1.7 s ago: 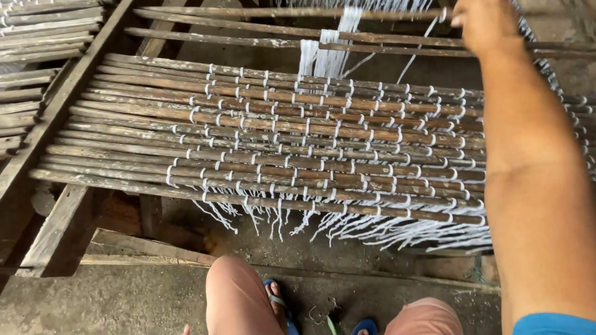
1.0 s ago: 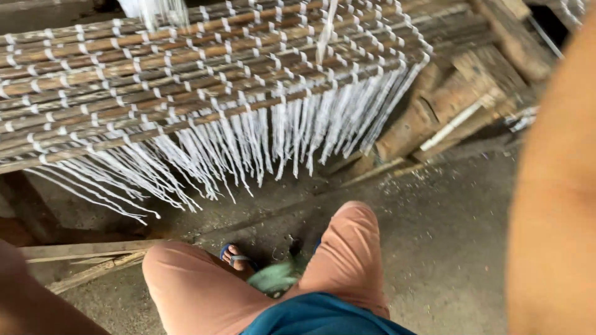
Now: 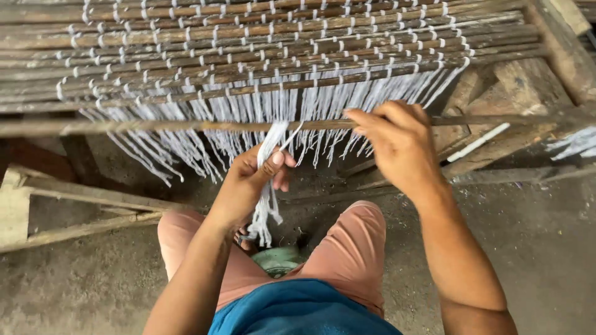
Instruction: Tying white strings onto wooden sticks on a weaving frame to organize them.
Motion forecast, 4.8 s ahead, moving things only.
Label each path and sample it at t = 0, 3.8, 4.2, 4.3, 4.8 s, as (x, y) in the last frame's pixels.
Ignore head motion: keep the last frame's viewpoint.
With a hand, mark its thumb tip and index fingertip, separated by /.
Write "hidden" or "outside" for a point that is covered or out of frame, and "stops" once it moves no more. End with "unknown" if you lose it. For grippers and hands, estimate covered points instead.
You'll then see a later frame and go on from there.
long thin wooden stick: (293, 125) (213, 146) stops
bundle of white strings: (267, 172) (256, 163) stops
right hand: (362, 127)/(349, 114) outside (475, 35)/(456, 16) (443, 70)/(422, 60) (298, 185)/(287, 185)

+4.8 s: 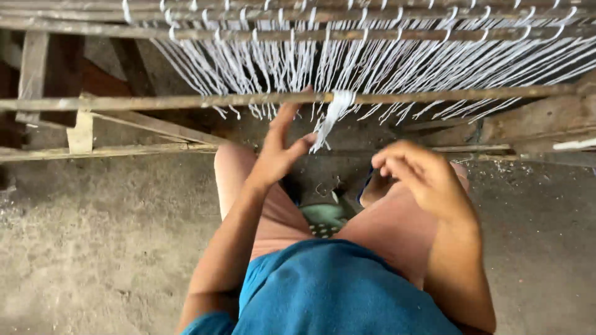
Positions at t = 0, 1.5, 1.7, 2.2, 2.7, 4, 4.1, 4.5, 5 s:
bundle of white strings: (333, 116) (334, 113) (334, 111) (310, 112) (288, 119) stops
left hand: (317, 138)/(309, 92) (344, 129)/(334, 134) (343, 128)/(333, 128) (326, 114)/(330, 119) (307, 127)/(310, 125) (314, 128)/(318, 128) stops
right hand: (392, 160)/(377, 157) (342, 121)/(344, 113) (347, 115)/(347, 109) (362, 109)/(361, 93) (411, 122)/(397, 122) (543, 116)/(529, 130) outside/(571, 126) outside/(568, 131) (582, 119)/(576, 135)

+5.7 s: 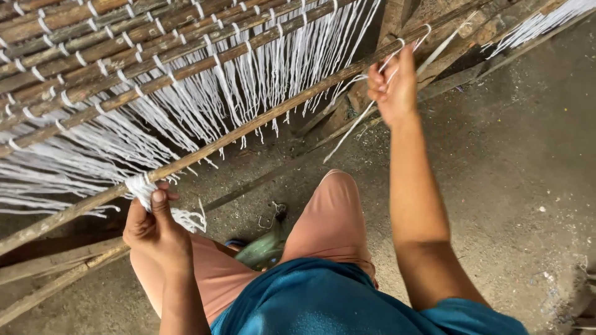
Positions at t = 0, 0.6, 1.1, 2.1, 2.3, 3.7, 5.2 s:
left hand: (159, 193)/(164, 189) (152, 191)/(162, 189) (149, 198)/(158, 190) (157, 195)/(161, 192) (164, 190)/(163, 187) (149, 194)/(149, 199) (152, 200)/(157, 188)
right hand: (405, 48)/(383, 65) (201, 171)/(194, 165) (175, 175)/(178, 170) (200, 154)/(196, 152) (207, 155)/(202, 153) (340, 81)/(337, 75) (219, 180)/(211, 183)

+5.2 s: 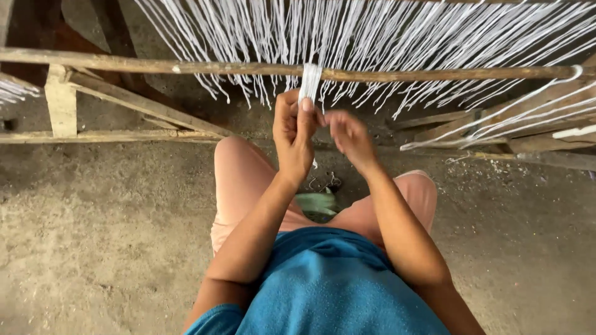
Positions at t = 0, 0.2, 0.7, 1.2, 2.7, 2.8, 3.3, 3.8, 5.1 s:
bundle of white strings: (309, 87) (308, 82) (304, 83) (298, 81) (303, 87) (303, 84) (301, 89) stops
left hand: (308, 101)/(314, 94) (302, 98)/(311, 94) (295, 96)/(303, 95) (295, 94)/(300, 96) (297, 100)/(305, 97) (293, 98)/(301, 96) (294, 101)/(294, 95) (298, 104)/(301, 100) (302, 115)/(304, 112)
right hand: (336, 121)/(325, 121) (310, 91)/(313, 79) (354, 82)/(345, 87) (363, 81)/(345, 88) (318, 112)/(314, 103) (304, 95)/(306, 82) (312, 92)/(315, 91) (310, 89)/(311, 86) (302, 109)/(307, 100)

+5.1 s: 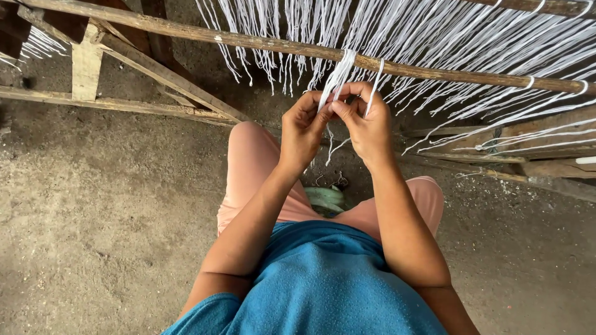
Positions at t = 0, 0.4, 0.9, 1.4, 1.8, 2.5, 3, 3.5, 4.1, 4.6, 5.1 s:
bundle of white strings: (335, 82) (328, 80) (329, 81) (321, 82) (322, 83) (328, 80) (333, 80) (316, 68) (311, 70) (320, 68) (295, 71)
left hand: (335, 103)/(337, 101) (320, 104)/(323, 104) (319, 101)/(325, 106) (314, 99)/(319, 108) (314, 100)/(319, 111) (318, 104)/(322, 99) (325, 102)/(329, 96) (289, 66)/(294, 63) (276, 66)/(283, 68) (314, 69)/(321, 71) (306, 86)/(304, 82)
right hand: (334, 98)/(340, 90) (355, 95)/(355, 96) (366, 113)/(361, 78) (451, 83)/(413, 93) (436, 96)/(389, 108) (366, 156)/(372, 160) (335, 83)/(330, 80) (382, 82)/(368, 81) (364, 78)/(350, 83) (361, 78)/(347, 84) (316, 79)/(317, 69)

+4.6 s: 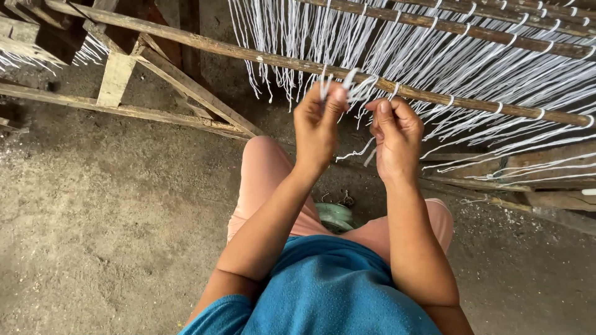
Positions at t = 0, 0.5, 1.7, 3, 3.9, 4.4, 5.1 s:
bundle of white strings: (346, 89) (323, 91) (313, 85) (300, 75) (271, 69) (268, 73) (264, 69)
left hand: (342, 90)/(347, 92) (332, 104)/(330, 102) (312, 91)/(318, 94) (292, 78)/(299, 79) (264, 72)/(268, 61) (273, 74)/(282, 67) (257, 82)/(263, 76)
right hand: (382, 100)/(369, 106) (341, 99)/(342, 91) (405, 96)/(361, 100) (331, 79)/(331, 80) (317, 76)/(294, 77) (326, 73)/(298, 82) (294, 167)/(302, 159)

